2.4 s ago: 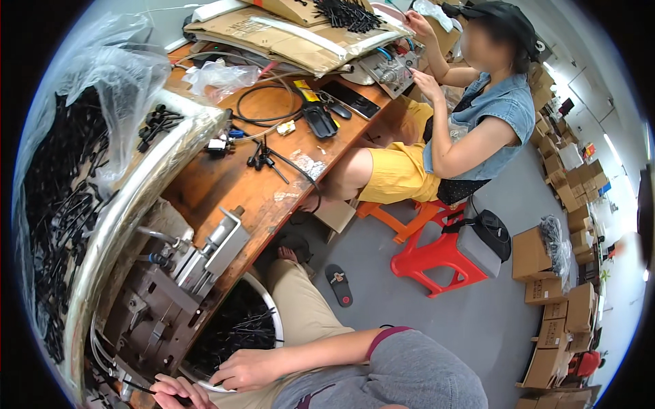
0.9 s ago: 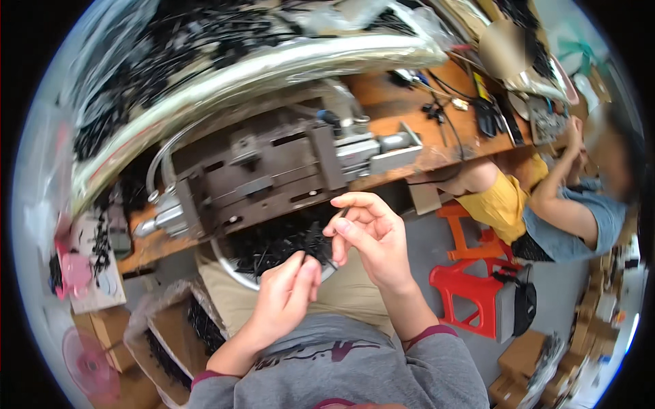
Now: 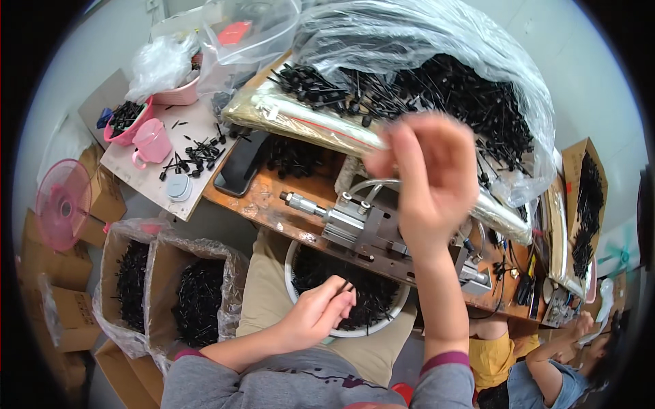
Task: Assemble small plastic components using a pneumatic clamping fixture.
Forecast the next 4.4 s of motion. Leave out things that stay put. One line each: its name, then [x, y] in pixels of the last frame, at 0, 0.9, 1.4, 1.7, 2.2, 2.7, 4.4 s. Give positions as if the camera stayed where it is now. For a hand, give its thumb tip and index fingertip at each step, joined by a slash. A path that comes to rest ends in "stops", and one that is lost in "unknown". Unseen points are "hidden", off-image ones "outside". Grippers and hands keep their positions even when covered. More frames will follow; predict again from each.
black plastic stem: [345, 287] [373, 297] [538, 203] hidden hidden hidden hidden
bunch of black plastic stems: hidden hidden hidden hidden [485, 163] [479, 161] [434, 316]
left hand: [345, 295]/[344, 304] [374, 300]/[389, 276] [369, 314]/[389, 282] [334, 297]/[339, 265] [349, 312]/[360, 287] [342, 313]/[350, 286] [387, 288]/[397, 276]
right hand: [391, 133]/[404, 123] [382, 303]/[390, 289] [538, 210]/[541, 209] [531, 203]/[532, 200] [486, 179]/[491, 161] [476, 175]/[483, 164] [443, 301]/[437, 305]

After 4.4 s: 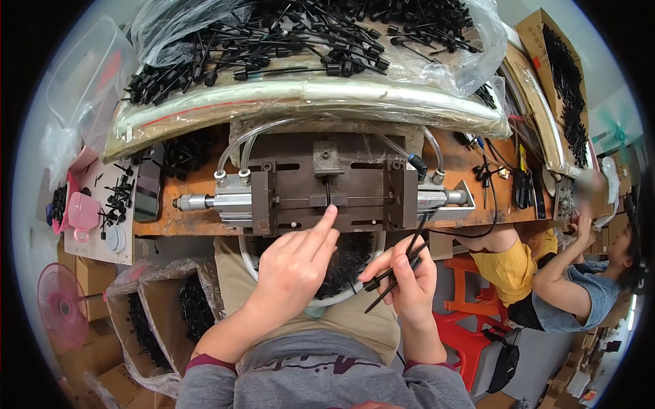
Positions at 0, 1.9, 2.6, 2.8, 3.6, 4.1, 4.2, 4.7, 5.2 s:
bunch of black plastic stems: [394, 274] [363, 284] [376, 291] [383, 288] [365, 270] hidden hidden hidden hidden
black plastic stem: hidden [338, 264] [329, 190] [329, 189] hidden hidden hidden hidden hidden
black plastic stem: hidden hidden hidden hidden [346, 247] [327, 189] [329, 190] [329, 209] hidden
black plastic stem: hidden hidden hidden hidden hidden [398, 266] [399, 270] [377, 263] [330, 197]
left hand: [329, 252]/[332, 236] [329, 300]/[338, 282] [322, 247]/[329, 229] [323, 247]/[328, 229] [348, 288]/[346, 269] [330, 249]/[329, 233] [331, 248]/[330, 232] [348, 300]/[361, 278] [329, 257]/[331, 241]
right hand: [401, 251]/[397, 256] [361, 255]/[355, 267] [388, 264]/[376, 276] [391, 262]/[388, 273] [349, 262]/[354, 234] [405, 268]/[381, 268] [399, 272]/[382, 269] [376, 264]/[367, 260] [376, 263]/[367, 256]

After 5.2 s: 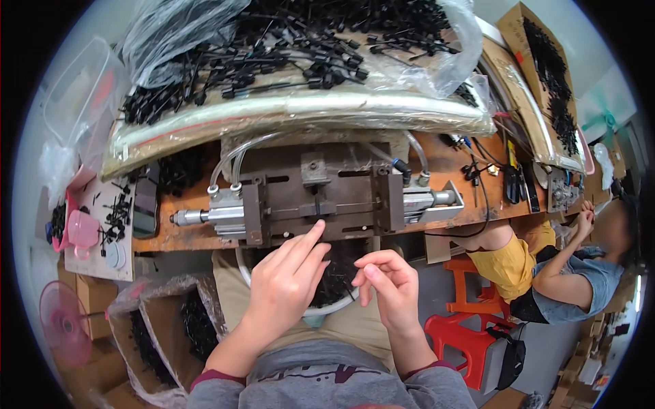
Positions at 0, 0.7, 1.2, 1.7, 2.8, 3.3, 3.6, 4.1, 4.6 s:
bunch of black plastic stems: hidden hidden [347, 47] [340, 49] [424, 33] [346, 271] [379, 267] [378, 276] [353, 265]
black plastic stem: hidden hidden hidden hidden hidden [333, 238] [318, 206] [319, 200] hidden
left hand: [321, 265]/[322, 249] [320, 256]/[321, 241] [325, 271]/[325, 256] [317, 322]/[319, 311] [326, 315]/[322, 282] [321, 291]/[327, 276] [322, 266]/[320, 250] [325, 256]/[323, 240] [347, 289]/[348, 269]
right hand: [368, 268]/[358, 261] [369, 261]/[358, 255] [340, 56]/[356, 28] [332, 64]/[344, 42] [418, 22]/[411, 37] [344, 248]/[334, 254] [386, 239]/[370, 251] [382, 248]/[361, 265] [353, 256]/[345, 265]

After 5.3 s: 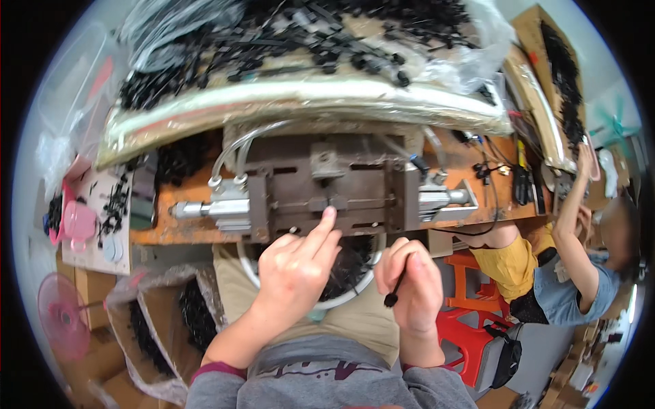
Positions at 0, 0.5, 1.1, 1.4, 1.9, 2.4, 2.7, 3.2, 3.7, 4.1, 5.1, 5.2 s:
black plastic stem: [330, 196] [334, 221] [302, 271] [300, 309] [294, 336] [305, 352] [305, 357] [297, 358] [294, 360] [234, 318] [155, 339] [177, 336]
black plastic stem: [397, 284] [391, 266] [378, 269] [371, 280] [366, 284] [365, 279] [360, 286] [357, 279] [352, 283] [315, 284] [138, 262] [175, 253]
left hand: [331, 254]/[330, 237] [332, 282]/[333, 267] [306, 290]/[296, 270] [337, 320]/[332, 275] [346, 320]/[357, 300] [341, 319]/[348, 306] [335, 322]/[344, 308] [329, 322]/[335, 310] [324, 324]/[329, 310] [265, 280]/[251, 253] [165, 289]/[147, 277] [194, 285]/[178, 268]
right hand: [413, 256]/[386, 270] [420, 238]/[401, 247] [401, 239]/[381, 247] [398, 243]/[377, 252] [391, 245]/[366, 257] [397, 243]/[361, 249] [382, 252]/[357, 257] [388, 246]/[363, 245] [383, 244]/[360, 247] [311, 280]/[307, 246] [101, 240]/[114, 230] [150, 253]/[150, 244]

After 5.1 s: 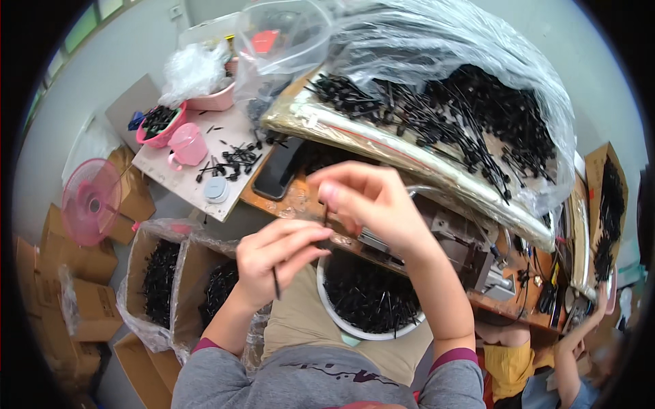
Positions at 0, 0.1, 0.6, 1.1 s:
black plastic stem: [275, 281] [306, 288] [302, 93] outside
black plastic stem: [325, 217] [364, 229] [563, 207] hidden
left hand: [315, 249]/[321, 231] [346, 258]/[356, 239] [313, 93]/[329, 89] [280, 7]/[281, 9]
right hand: [323, 182]/[317, 182] [356, 217]/[348, 211] [565, 215]/[566, 209] [540, 231]/[545, 219]

